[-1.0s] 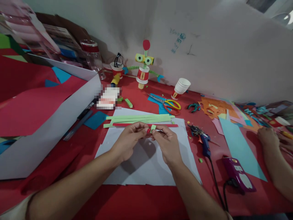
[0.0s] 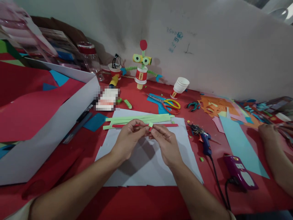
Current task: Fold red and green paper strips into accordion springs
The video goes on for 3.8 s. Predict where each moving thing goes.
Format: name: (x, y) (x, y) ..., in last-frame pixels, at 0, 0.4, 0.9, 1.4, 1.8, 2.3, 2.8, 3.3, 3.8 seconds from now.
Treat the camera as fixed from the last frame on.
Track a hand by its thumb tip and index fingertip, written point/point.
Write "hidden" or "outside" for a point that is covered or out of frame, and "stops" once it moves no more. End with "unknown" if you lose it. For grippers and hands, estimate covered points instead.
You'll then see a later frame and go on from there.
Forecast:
red and green folded paper spring: (151, 126) (150, 127) (149, 127) (150, 126) (148, 128) (150, 133) stops
left hand: (151, 127)/(145, 126) (150, 128)/(142, 127) (148, 128)/(144, 125) (151, 130)/(142, 126) (150, 130)/(142, 126) (150, 135)/(149, 129) (151, 134)/(141, 128) (151, 135)/(140, 131) (150, 136)/(138, 132)
right hand: (153, 130)/(150, 128) (152, 130)/(150, 129) (153, 132)/(149, 126) (153, 131)/(151, 128) (150, 133)/(148, 126) (150, 136)/(146, 133) (149, 133)/(146, 130) (160, 126)/(155, 127) (146, 137)/(147, 131)

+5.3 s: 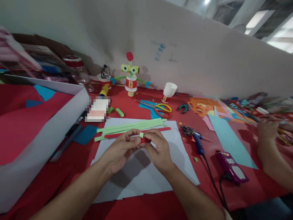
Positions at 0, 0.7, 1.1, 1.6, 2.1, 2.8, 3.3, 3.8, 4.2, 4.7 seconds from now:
red and green folded paper spring: (142, 137) (142, 138) (141, 138) (134, 130) (125, 125) (121, 123) (120, 119) (118, 121) (117, 119) (121, 120)
scissors with red and yellow handles: (156, 108) (156, 108) (156, 108) (156, 108) (156, 109) (155, 111) (147, 131) (144, 136) (143, 136) (155, 121)
left hand: (143, 139)/(139, 133) (143, 139)/(141, 139) (143, 140)/(142, 140) (135, 130)/(132, 131) (127, 123)/(123, 127) (121, 121)/(119, 125) (122, 120)/(118, 123) (122, 121)/(117, 123) (119, 119)/(116, 122) (121, 120)/(118, 123)
right hand: (142, 142)/(140, 140) (145, 140)/(140, 136) (143, 140)/(139, 137) (163, 114)/(159, 110) unknown

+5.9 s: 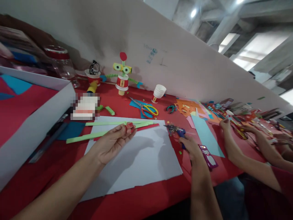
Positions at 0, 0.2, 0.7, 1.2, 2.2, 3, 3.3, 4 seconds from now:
blue hot glue gun: (178, 131) (176, 128) (159, 139) (155, 143) (148, 153) (179, 123) (180, 128) (179, 128)
right hand: (179, 139)/(179, 140) (172, 138)/(172, 133) (157, 152)/(156, 151) (154, 157)/(154, 147) (153, 161)/(154, 145) (175, 126)/(177, 129) (180, 130)/(183, 133) (129, 133)/(132, 126)

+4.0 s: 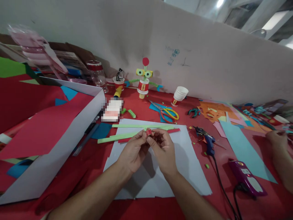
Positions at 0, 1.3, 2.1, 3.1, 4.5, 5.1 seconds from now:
red and green folded paper spring: (149, 132) (153, 132) (153, 133) (153, 133) (154, 135) (153, 139)
left hand: (151, 133)/(148, 133) (153, 134)/(149, 133) (153, 134)/(152, 135) (154, 134)/(149, 132) (154, 135)/(154, 132) (154, 138)/(156, 135)
right hand: (149, 138)/(153, 132) (155, 134)/(154, 128) (156, 133)/(154, 132) (155, 134)/(154, 131) (154, 139)/(155, 127) (152, 142)/(151, 132)

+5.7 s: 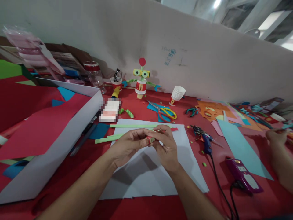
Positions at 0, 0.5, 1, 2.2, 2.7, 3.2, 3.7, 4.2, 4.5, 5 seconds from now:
red and green folded paper spring: (151, 141) (149, 134) (154, 141) (152, 133) (151, 134) (151, 134) (149, 131) (150, 132) (146, 138) (149, 143)
blue hot glue gun: (205, 137) (205, 137) (205, 137) (186, 161) (180, 169) (175, 169) (180, 167) (202, 134) (203, 139) (203, 139)
left hand: (151, 140)/(154, 135) (150, 134)/(152, 132) (156, 141)/(157, 144) (152, 137)/(152, 130) (153, 138)/(153, 132) (152, 138)/(153, 132) (149, 133)/(149, 130) (151, 136)/(151, 132) (147, 140)/(152, 140) (143, 145)/(150, 147)
right hand: (152, 139)/(147, 134) (152, 137)/(149, 127) (203, 143)/(206, 143) (181, 175)/(173, 169) (173, 182)/(177, 161) (171, 182)/(175, 160) (178, 178)/(180, 160) (201, 138)/(204, 142) (179, 130)/(177, 128) (158, 142)/(152, 140)

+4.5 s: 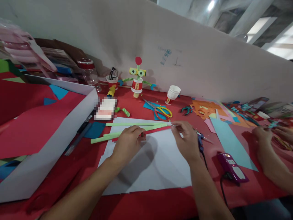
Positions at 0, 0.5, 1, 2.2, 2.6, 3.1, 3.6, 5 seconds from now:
red and green folded paper spring: (142, 136) (145, 141) (146, 140) (146, 146) hidden hidden hidden (142, 141)
left hand: (143, 138)/(148, 138) (140, 143)/(147, 145) (144, 141)/(148, 139) (142, 149)/(146, 147) (143, 157)/(147, 151) (146, 157)/(149, 145) (145, 158)/(150, 145) (140, 137)/(138, 134)
right hand: (175, 127)/(173, 126) (155, 139)/(149, 137) (154, 141)/(149, 139) (153, 144)/(147, 142) (152, 161)/(138, 143) (150, 168)/(137, 143) (149, 172)/(137, 144) (149, 146)/(144, 133)

